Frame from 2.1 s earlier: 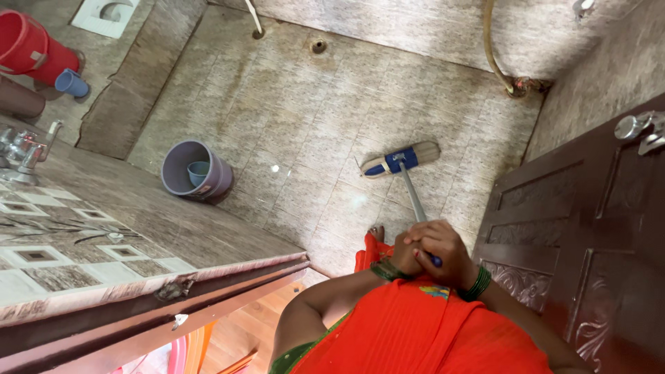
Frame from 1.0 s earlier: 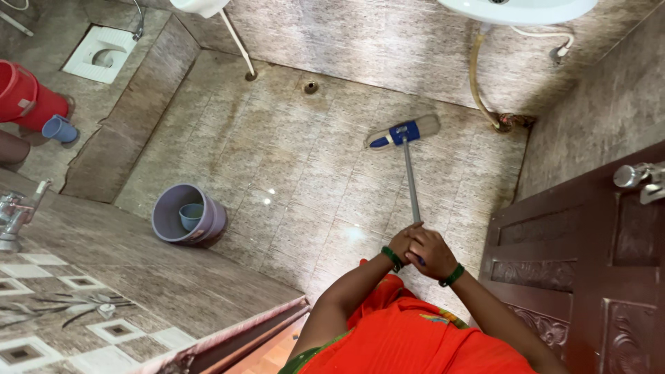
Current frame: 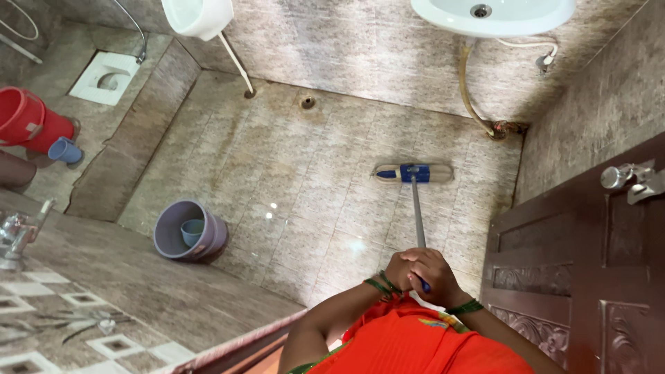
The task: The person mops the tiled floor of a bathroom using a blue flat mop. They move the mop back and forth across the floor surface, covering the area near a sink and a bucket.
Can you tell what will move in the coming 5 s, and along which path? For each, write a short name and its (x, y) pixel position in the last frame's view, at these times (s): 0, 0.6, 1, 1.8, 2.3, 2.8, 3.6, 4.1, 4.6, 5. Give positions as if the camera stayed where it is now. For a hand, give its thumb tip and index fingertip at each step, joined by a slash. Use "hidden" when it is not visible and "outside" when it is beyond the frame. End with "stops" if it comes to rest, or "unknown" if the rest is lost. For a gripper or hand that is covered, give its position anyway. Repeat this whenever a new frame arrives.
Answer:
blue flat mop: (415, 176) (416, 153) (426, 212) (425, 140) (425, 168) (404, 228) (373, 135) (377, 185) (374, 220) (348, 153)
left hand: (426, 277)/(426, 270) (437, 261)/(444, 246) (466, 312)/(467, 303) (433, 255)/(437, 246) (454, 285)/(457, 274) (466, 321)/(464, 307) (403, 243)/(402, 237) (444, 294)/(443, 282) (457, 309)/(454, 299) (404, 244)/(405, 234)
right hand: (412, 274)/(415, 274) (417, 260)/(422, 257) (453, 308)/(456, 306) (407, 262)/(410, 236) (435, 291)/(439, 270) (450, 322)/(441, 307) (380, 257)/(379, 232) (422, 300)/(422, 280) (441, 311)/(431, 296) (386, 246)/(381, 230)

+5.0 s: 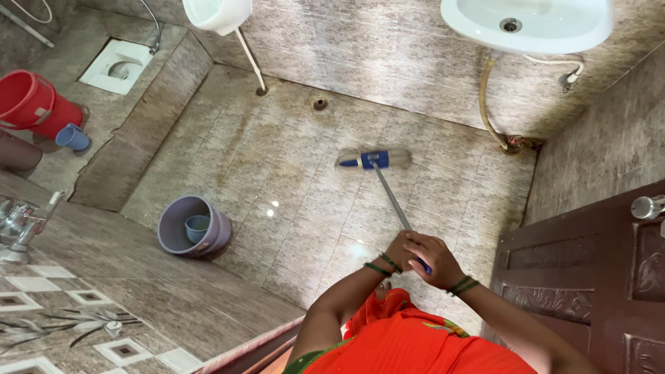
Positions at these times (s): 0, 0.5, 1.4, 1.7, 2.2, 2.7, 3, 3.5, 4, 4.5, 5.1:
blue flat mop: (374, 162) (378, 159) (388, 244) (365, 187) (361, 168) (377, 240) (368, 228) (339, 146) (343, 170) (342, 242) (309, 184)
left hand: (426, 261)/(428, 251) (420, 273)/(419, 267) (463, 327)/(463, 314) (428, 273)/(423, 268) (413, 274)/(416, 265) (449, 335)/(449, 325) (434, 317)/(436, 304) (394, 230)/(397, 217) (404, 272)/(404, 259) (434, 314)/(431, 297) (378, 248)/(377, 240)
right hand: (411, 264)/(406, 247) (406, 285)/(405, 263) (454, 340)/(442, 322) (411, 271)/(407, 263) (399, 292)/(401, 271) (434, 350)/(430, 342) (415, 323)/(407, 316) (378, 240)/(372, 229) (389, 278)/(384, 267) (412, 324)/(406, 321) (351, 251)/(349, 249)

